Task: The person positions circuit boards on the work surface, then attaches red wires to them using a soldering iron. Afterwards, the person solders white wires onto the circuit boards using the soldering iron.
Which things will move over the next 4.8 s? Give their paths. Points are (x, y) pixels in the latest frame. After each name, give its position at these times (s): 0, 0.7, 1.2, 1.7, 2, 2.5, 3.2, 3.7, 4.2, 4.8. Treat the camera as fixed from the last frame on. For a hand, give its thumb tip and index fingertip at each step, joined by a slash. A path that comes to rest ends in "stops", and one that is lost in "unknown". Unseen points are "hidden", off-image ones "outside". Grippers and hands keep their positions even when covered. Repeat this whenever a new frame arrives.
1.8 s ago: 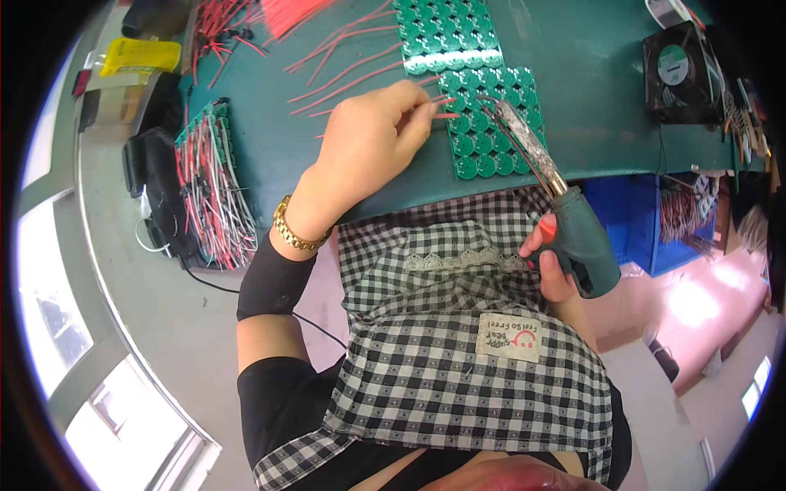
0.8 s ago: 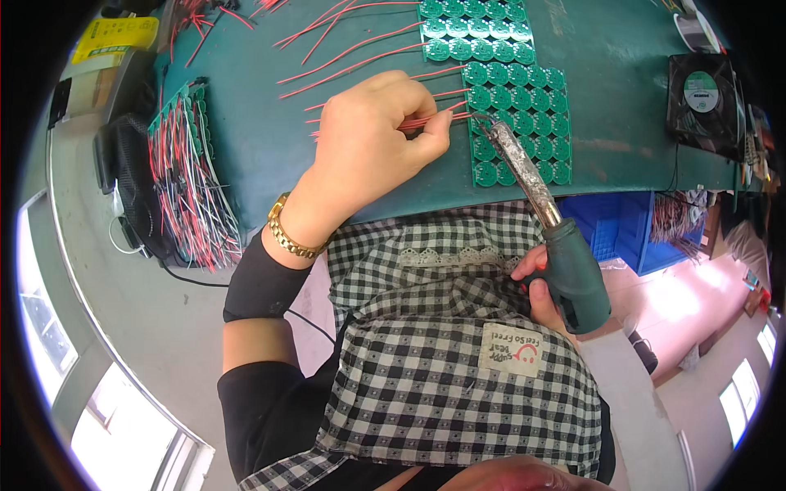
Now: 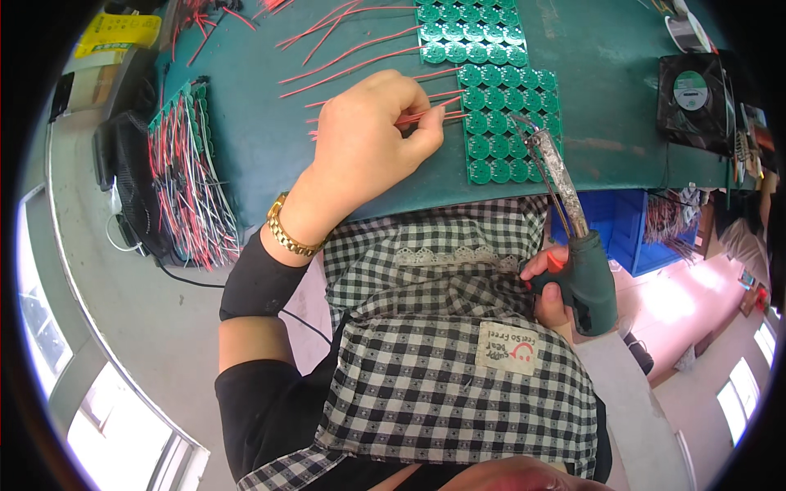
soldering gun with dark green handle: (586, 243) (558, 243) (577, 254) (585, 261) (577, 260) (561, 255) (573, 259) (563, 256) (573, 261) (582, 263)
small bunch of red wires: (403, 120) (413, 140) (410, 140) (466, 136) (431, 157) stops
left hand: (436, 116)/(418, 116) (447, 139)/(427, 141) (444, 138)/(425, 139) (446, 140)/(456, 127) (443, 159)/(443, 157) stops
right hand: (546, 287)/(548, 257) (529, 294)/(533, 265) (539, 290)/(540, 273) (547, 295)/(548, 275) (545, 295)/(545, 282) (532, 290)/(534, 273) (539, 295)/(541, 276) (536, 294)/(537, 271) (543, 295)/(543, 263) (545, 299)/(548, 273)

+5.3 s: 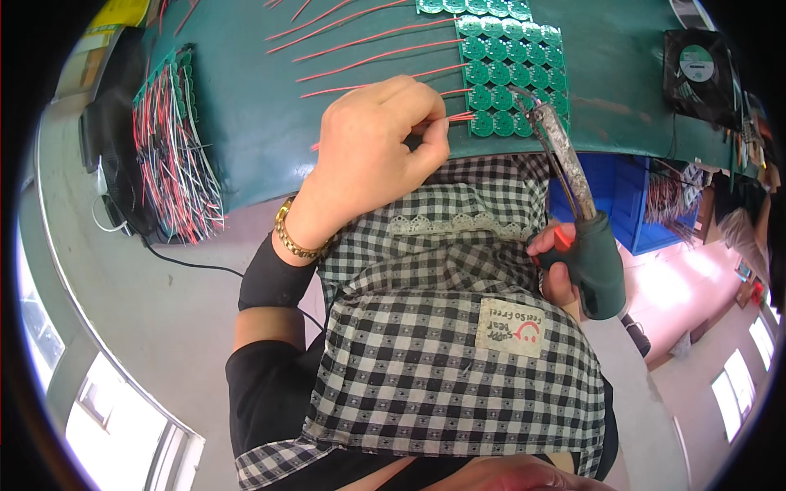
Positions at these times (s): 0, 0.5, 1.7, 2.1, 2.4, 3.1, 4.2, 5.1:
soldering gun with dark green handle: (592, 226) (608, 210) (605, 202) (613, 204) (610, 201) (607, 202) (634, 165) (626, 21)
left hand: (434, 124)/(432, 125) (436, 120)/(434, 121) outside outside unknown
right hand: (553, 267)/(554, 235) (571, 258)/(578, 211) (569, 250)/(578, 206) (575, 252)/(584, 210) (575, 252)/(583, 209) (574, 254)/(578, 208) (596, 234)/(595, 174) (618, 132)/(605, 64)

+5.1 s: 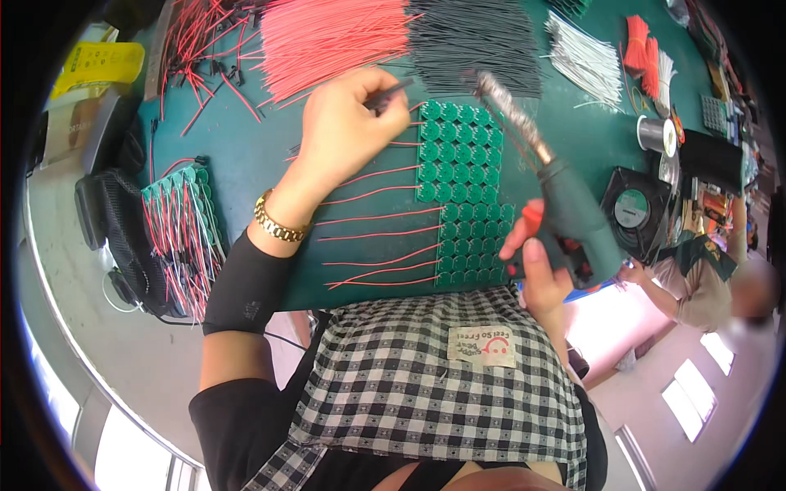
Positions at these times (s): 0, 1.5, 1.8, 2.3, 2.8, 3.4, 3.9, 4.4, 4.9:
soldering gun with dark green handle: (555, 173) (529, 214) (527, 219) (517, 220) (512, 217) (522, 222) (531, 227) (513, 223) (501, 218)
small bunch of black wires: (378, 99) (384, 111) (382, 112) (381, 128) (386, 126) (386, 123) (385, 117) (378, 131) (386, 137)
left hand: (397, 100)/(394, 97) (399, 113)/(393, 109) (397, 112)/(391, 107) (400, 128)/(396, 120) (400, 126)/(398, 116) (403, 124)/(400, 116) (406, 118)/(403, 109) (401, 127)/(395, 118) (405, 140)/(400, 131)
right hand: (526, 245)/(531, 198) (487, 270)/(501, 225) (492, 270)/(500, 238) (483, 279)/(491, 240) (481, 274)/(487, 247) (490, 281)/(499, 238) (500, 285)/(504, 246) (488, 280)/(494, 238) (479, 276)/(479, 254)

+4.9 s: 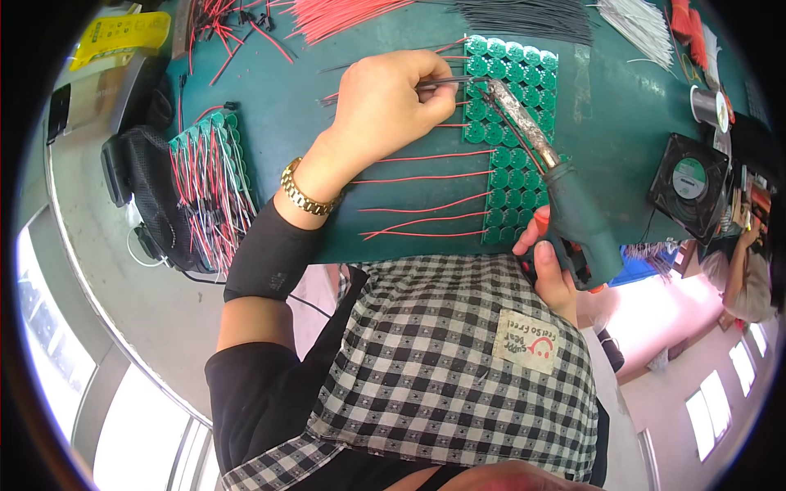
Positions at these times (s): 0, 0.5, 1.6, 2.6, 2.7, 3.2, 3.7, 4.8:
soldering gun with dark green handle: (560, 177) (556, 178) (566, 215) (551, 218) (560, 226) (544, 231) (543, 224) (582, 228)
small bunch of black wires: (425, 85) (426, 87) (426, 104) (428, 113) (426, 112) (419, 102) (420, 117) (420, 102)
left hand: (446, 87)/(441, 78) (448, 88)/(443, 80) (448, 102)/(440, 94) (442, 112)/(438, 105) (444, 112)/(437, 106) (443, 107)/(435, 101) (440, 120)/(432, 116) (438, 103)/(429, 98)
right hand: (536, 245)/(536, 219) (533, 244)/(532, 234) (538, 271)/(539, 251) (520, 268)/(524, 247) (525, 276)/(529, 247) (513, 281)/(517, 245) (517, 270)/(512, 258) (540, 270)/(554, 230)

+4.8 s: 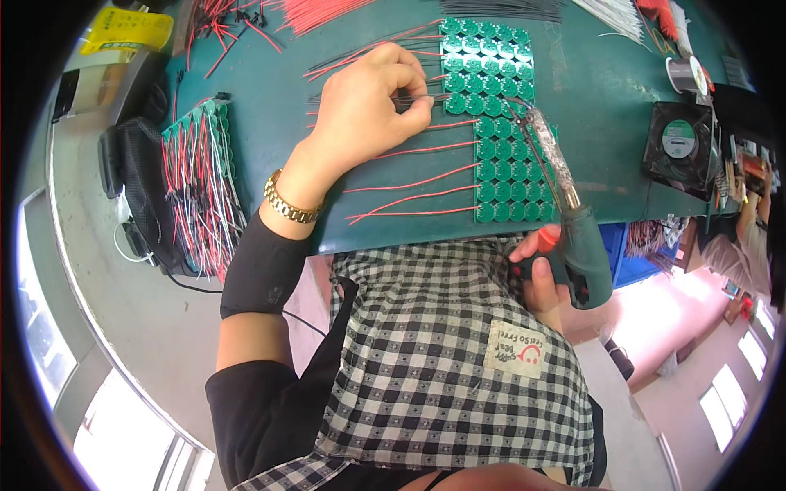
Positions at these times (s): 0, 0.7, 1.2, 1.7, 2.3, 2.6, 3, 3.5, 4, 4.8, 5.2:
soldering gun with dark green handle: (577, 217) (564, 236) (547, 232) (572, 242) (553, 249) (547, 245) (560, 251) (557, 251) (556, 260) (542, 260) (544, 263)
small bunch of black wires: (403, 101) (425, 130) (424, 131) (423, 130) (425, 143) (428, 143) (429, 143) (431, 146) (431, 154) (431, 166) (429, 165)
left hand: (421, 101)/(412, 97) (443, 134)/(436, 131) (441, 131)/(436, 128) (439, 130)/(433, 126) (443, 140)/(437, 138) (445, 142)/(438, 139) (445, 140)/(439, 138) (445, 143)/(438, 140) (455, 145)/(452, 143) (443, 163)/(439, 160) (439, 162)/(436, 160)
right hand: (538, 265)/(549, 224) (528, 282)/(536, 244) (517, 274)/(516, 264) (532, 279)/(541, 250) (519, 291)/(529, 258) (516, 290)/(521, 265) (520, 289)/(525, 266) (522, 288)/(522, 269) (522, 289)/(522, 279) (510, 293)/(512, 283) (514, 296)/(518, 272)

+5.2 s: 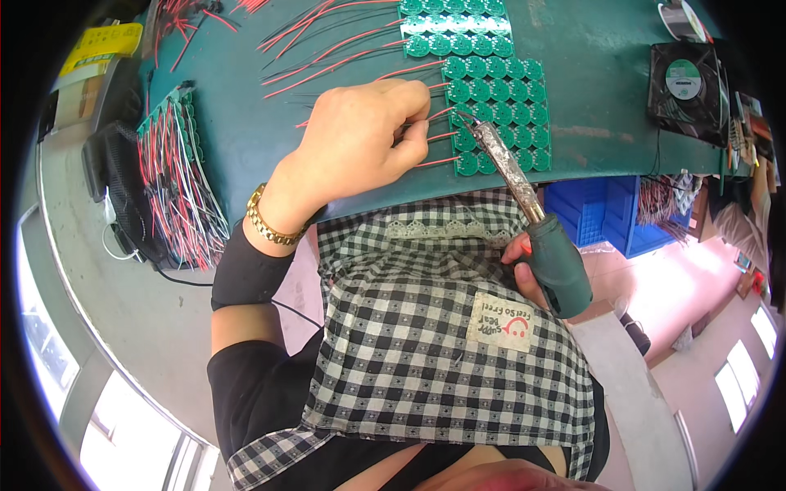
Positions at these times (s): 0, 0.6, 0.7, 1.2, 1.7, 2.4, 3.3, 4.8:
soldering gun with dark green handle: (545, 228) (550, 215) (548, 204) (558, 207) (566, 212) (548, 225) (545, 229) (560, 231)
few thin black wires: hidden hidden hidden outside (408, 49) (386, 154) (389, 160) (424, 160)
left hand: (415, 125)/(410, 122) (443, 17)/(440, 7) outside outside (413, 23)/(427, 16) (406, 145)/(402, 145) (407, 151)/(402, 153) (416, 166)/(418, 158)
right hand: (516, 266)/(517, 239) (526, 245)/(525, 232) (519, 241)/(519, 233) (526, 246)/(532, 220) (533, 252)/(537, 228) (519, 270)/(523, 240) (519, 269)/(522, 247) (532, 270)/(532, 242)

